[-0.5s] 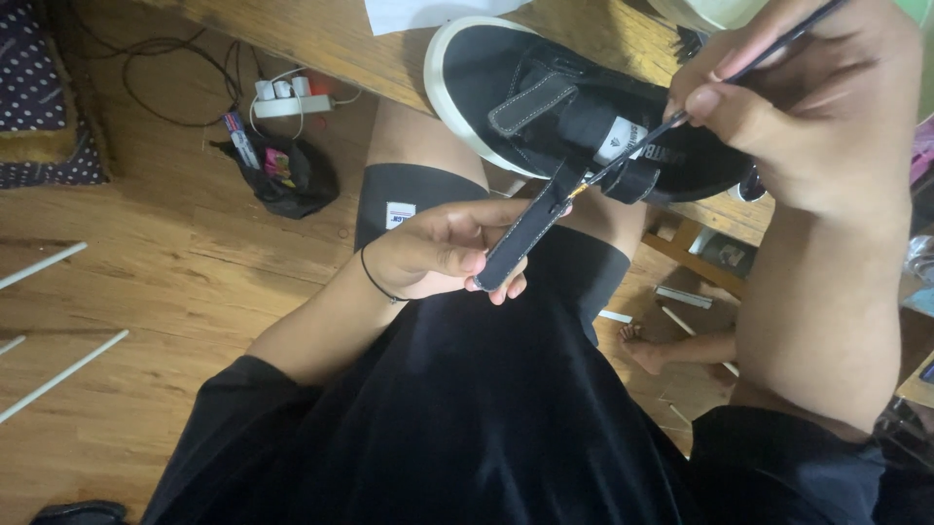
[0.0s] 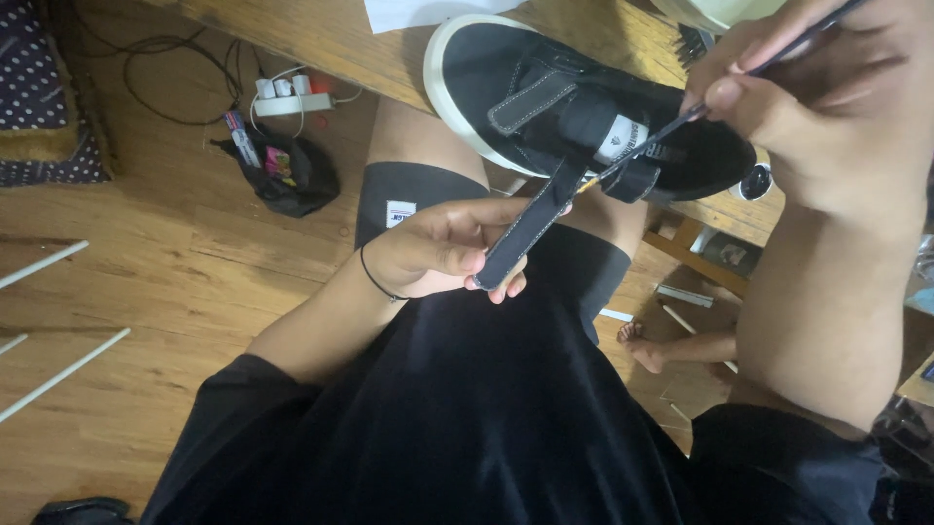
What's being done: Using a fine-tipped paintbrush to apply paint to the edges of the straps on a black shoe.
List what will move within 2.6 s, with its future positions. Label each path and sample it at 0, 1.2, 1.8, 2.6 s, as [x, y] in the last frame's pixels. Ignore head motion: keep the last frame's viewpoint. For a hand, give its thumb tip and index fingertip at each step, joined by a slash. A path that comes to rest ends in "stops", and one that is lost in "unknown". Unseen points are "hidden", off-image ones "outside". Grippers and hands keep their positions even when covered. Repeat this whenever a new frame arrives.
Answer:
thin black paintbrush: [718, 96] [712, 110] [730, 111] [760, 213]
right hand: [704, 79]/[742, 72] [688, 95]/[723, 92] [703, 102]/[749, 89] [712, 190]/[727, 218]

